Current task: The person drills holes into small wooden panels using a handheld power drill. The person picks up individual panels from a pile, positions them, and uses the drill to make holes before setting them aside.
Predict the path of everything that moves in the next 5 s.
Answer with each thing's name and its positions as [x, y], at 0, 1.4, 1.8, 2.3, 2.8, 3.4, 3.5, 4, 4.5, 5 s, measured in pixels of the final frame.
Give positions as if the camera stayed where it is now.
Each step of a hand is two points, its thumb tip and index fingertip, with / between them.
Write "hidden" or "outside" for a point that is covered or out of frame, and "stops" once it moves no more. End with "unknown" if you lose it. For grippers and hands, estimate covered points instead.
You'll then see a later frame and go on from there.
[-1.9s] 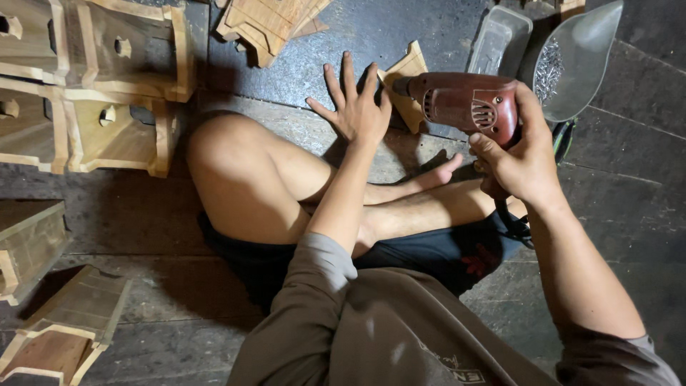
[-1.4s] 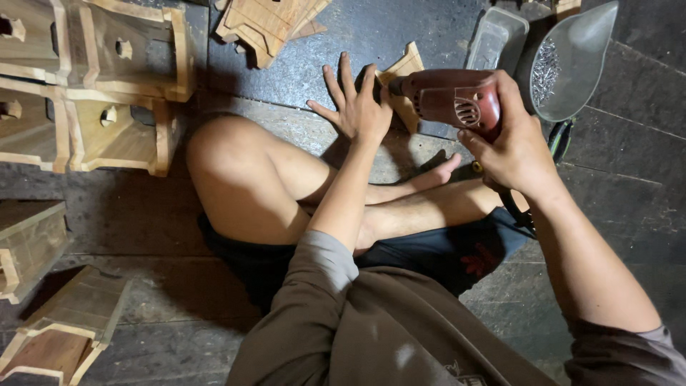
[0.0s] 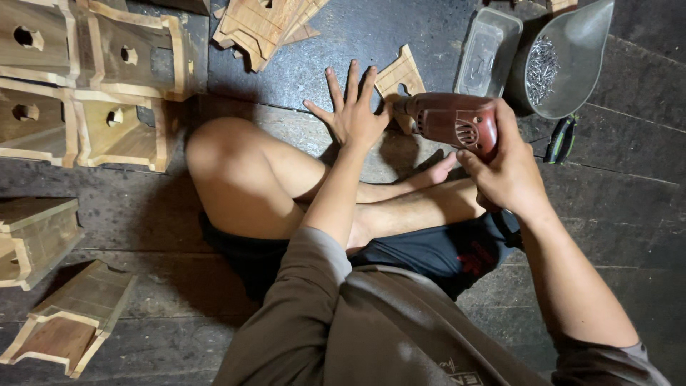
red power drill: [450, 120] [530, 164] [526, 161] [509, 154] [517, 152] [517, 150] [513, 149] [516, 149] [521, 152] [510, 152]
small wooden panel with keyhole cutout: [402, 89] [361, 81] outside [258, 10] stops
small wooden panel with keyhole cutout: hidden hidden outside outside outside [436, 1] [428, 40] [427, 30] [437, 8] [390, 120]
left hand: [391, 106]/[374, 67] [378, 107]/[365, 52] [316, 37]/outside outside outside [403, 53]/outside [398, 86]/[402, 17] [403, 50]/outside [411, 52]/outside [374, 140]/[374, 109]
right hand: [463, 157]/[487, 99] [521, 203]/[541, 179] [520, 197]/[545, 173] [507, 189]/[532, 165] [516, 186]/[536, 163] [514, 183]/[535, 161] [512, 184]/[533, 161] [511, 185]/[535, 166] [515, 184]/[539, 165] [507, 187]/[536, 169]

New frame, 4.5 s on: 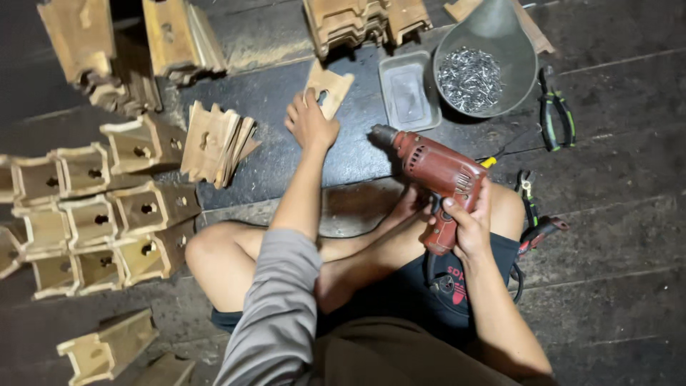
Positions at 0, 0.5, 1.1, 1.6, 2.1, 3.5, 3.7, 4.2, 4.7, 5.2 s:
red power drill: [439, 168] [429, 173] [405, 194] [396, 195] [393, 194] [331, 171] [315, 173] [308, 176] [293, 181] [315, 176]
small wooden panel with keyhole cutout: [326, 92] [322, 185] [326, 168] [323, 165] [323, 163] [317, 164] [313, 162] [315, 162] [315, 156] [320, 161]
left hand: [332, 126]/[311, 93] [328, 203]/[316, 181] [342, 190]/[311, 171] [346, 185]/[310, 164] [347, 183]/[311, 164] [326, 183]/[302, 165] [319, 182]/[302, 165] [317, 177]/[306, 165] [338, 175]/[309, 160] [336, 176]/[304, 159]
right hand: [444, 200]/[469, 172] [440, 206]/[463, 178] [423, 225]/[444, 184] [411, 224]/[425, 183] [409, 223]/[422, 183] [349, 197]/[347, 152] [331, 194]/[329, 154] [324, 196]/[315, 160] [308, 203]/[297, 157] [333, 198]/[323, 158]

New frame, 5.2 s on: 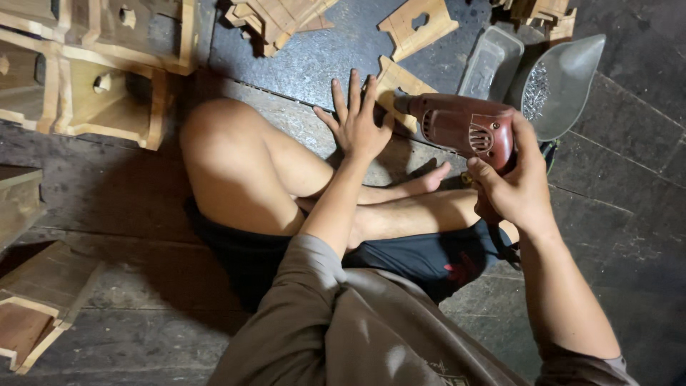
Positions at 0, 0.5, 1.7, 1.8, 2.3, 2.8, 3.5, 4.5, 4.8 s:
red power drill: [463, 123] [460, 132] [496, 168] [495, 172] [492, 179] [474, 172] [456, 149] [443, 138] [460, 141]
small wooden panel with keyhole cutout: [402, 91] [403, 94] [406, 99] [403, 96] [369, 72] [384, 82] stops
left hand: [393, 115]/[373, 75] [390, 112]/[373, 77] [390, 120]/[394, 77] [387, 116]/[392, 83] [365, 100]/[350, 84] [370, 117]/[371, 83] [384, 116]/[374, 83] [393, 125]/[373, 83] [387, 132]/[372, 80]
right hand: [473, 159]/[494, 112] [471, 166]/[491, 119] [498, 204]/[541, 160] [497, 208]/[539, 167] [487, 211]/[529, 173] [477, 208]/[516, 173] [459, 181]/[495, 141] [453, 171]/[477, 115] [472, 174]/[497, 125]

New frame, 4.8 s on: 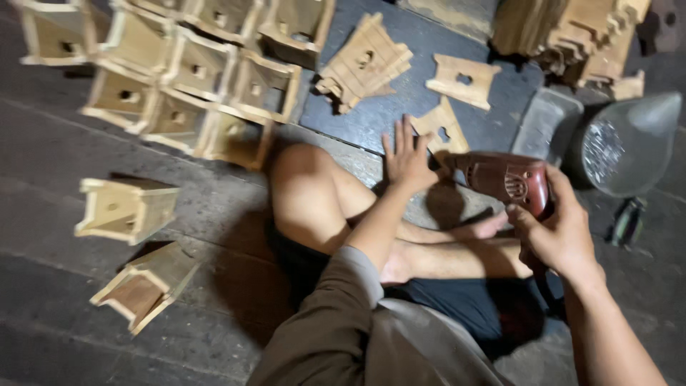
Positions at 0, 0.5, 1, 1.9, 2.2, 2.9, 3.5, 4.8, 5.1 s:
red power drill: [504, 179] [501, 150] [487, 143] [470, 133] [498, 152] [482, 156] [489, 161] [568, 198] [567, 216]
small wooden panel with keyhole cutout: [442, 132] [443, 131] [442, 130] [442, 123] [445, 134] [445, 134] [444, 135] [362, 67] [362, 67]
small wooden panel with keyhole cutout: [463, 79] [463, 79] [463, 79] [463, 79] [463, 79] [463, 79] [463, 79] [461, 78] [447, 118]
left hand: [440, 176]/[429, 132] [422, 135]/[414, 119] [421, 137]/[414, 120] [434, 146]/[419, 117] [428, 151]/[419, 116] [436, 145]/[417, 114] [440, 160]/[415, 116] [463, 107]/[466, 75] [459, 137]/[457, 125]
right hand: [516, 209]/[541, 165] [511, 178]/[540, 137] [495, 166]/[522, 125] [479, 167]/[491, 118] [510, 183]/[532, 135] [491, 191]/[511, 139] [500, 192]/[523, 140] [565, 229]/[587, 221] [554, 247]/[596, 232]

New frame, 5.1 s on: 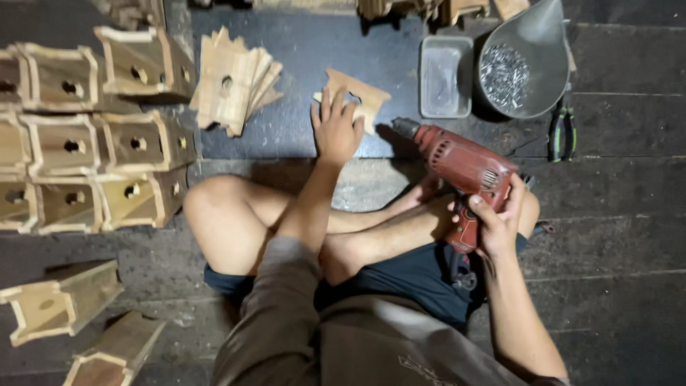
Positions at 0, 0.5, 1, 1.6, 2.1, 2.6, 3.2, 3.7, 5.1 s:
red power drill: [466, 163] [422, 165] [407, 165] [375, 154] [380, 140] [353, 117] [330, 112] [349, 120] [372, 133]
small wooden panel with keyhole cutout: [353, 101] [352, 123] [350, 122] [352, 122] [351, 119] [344, 121] [348, 120] stops
left hand: [363, 117]/[356, 106] [354, 152]/[325, 116] [352, 151]/[323, 115] [354, 153]/[324, 115] [355, 148]/[321, 111] [324, 123]/[317, 108] [352, 143]/[323, 108] [352, 144]/[325, 108] [356, 152]/[323, 109]
right hand: [463, 198]/[499, 169] [436, 192]/[461, 153] [418, 191]/[440, 149] [393, 184]/[400, 128] [396, 171]/[401, 117] [368, 139]/[373, 93] [352, 141]/[341, 93] [370, 149]/[365, 97] [390, 162]/[389, 107]

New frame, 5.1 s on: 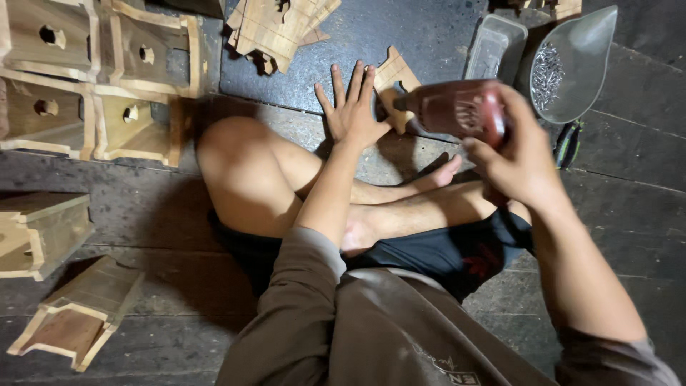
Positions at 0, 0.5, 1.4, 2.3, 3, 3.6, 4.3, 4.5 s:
red power drill: [459, 109] [527, 140] [492, 145] [477, 140] [470, 128] [466, 88] [448, 81] [440, 79]
small wooden panel with keyhole cutout: [397, 88] [398, 81] [413, 93] [409, 90] [410, 90] [407, 86] stops
left hand: [396, 122]/[371, 65] [395, 105]/[387, 61] [403, 119]/[395, 81] [403, 122]/[384, 84] [417, 124]/[383, 80] [384, 85]/[378, 68] [390, 90]/[379, 68] [402, 104]/[381, 64]
right hand: [471, 145]/[488, 85] [531, 175]/[570, 131] [498, 177]/[532, 134] [486, 174]/[514, 127] [480, 165]/[504, 112] [476, 120]/[503, 68] [457, 119]/[475, 61] [453, 117]/[466, 59]

